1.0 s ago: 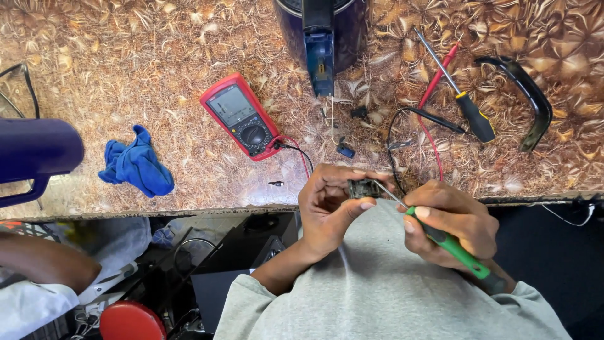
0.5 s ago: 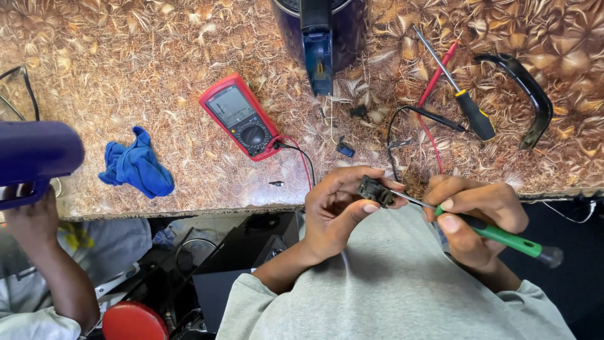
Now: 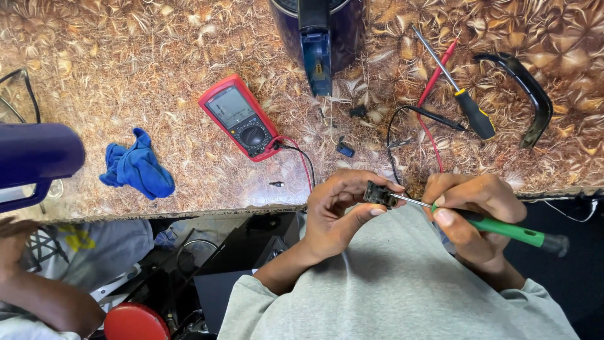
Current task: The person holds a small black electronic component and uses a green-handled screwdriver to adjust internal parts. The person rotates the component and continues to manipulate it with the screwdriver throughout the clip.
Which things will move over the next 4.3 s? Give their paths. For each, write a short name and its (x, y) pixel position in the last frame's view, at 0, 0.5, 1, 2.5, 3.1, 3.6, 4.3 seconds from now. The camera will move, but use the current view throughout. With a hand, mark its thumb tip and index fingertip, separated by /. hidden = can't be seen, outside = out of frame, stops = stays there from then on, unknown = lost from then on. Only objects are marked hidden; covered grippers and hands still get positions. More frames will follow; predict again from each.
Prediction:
green-handled screwdriver: (481, 222) (473, 221) (470, 197) (440, 247) (446, 247) (464, 235) (467, 210)
left hand: (382, 206)/(383, 182) (379, 205)/(380, 184) (382, 203)/(383, 183) (393, 204)/(377, 182) (380, 210)/(374, 191) (382, 207)/(377, 185) (383, 201)/(381, 175)
right hand: (439, 209)/(447, 207) (437, 213)/(438, 213) (440, 197)/(444, 188) (407, 232)/(412, 224) (420, 229)/(424, 220) (432, 217)/(434, 219) (445, 203)/(444, 197)

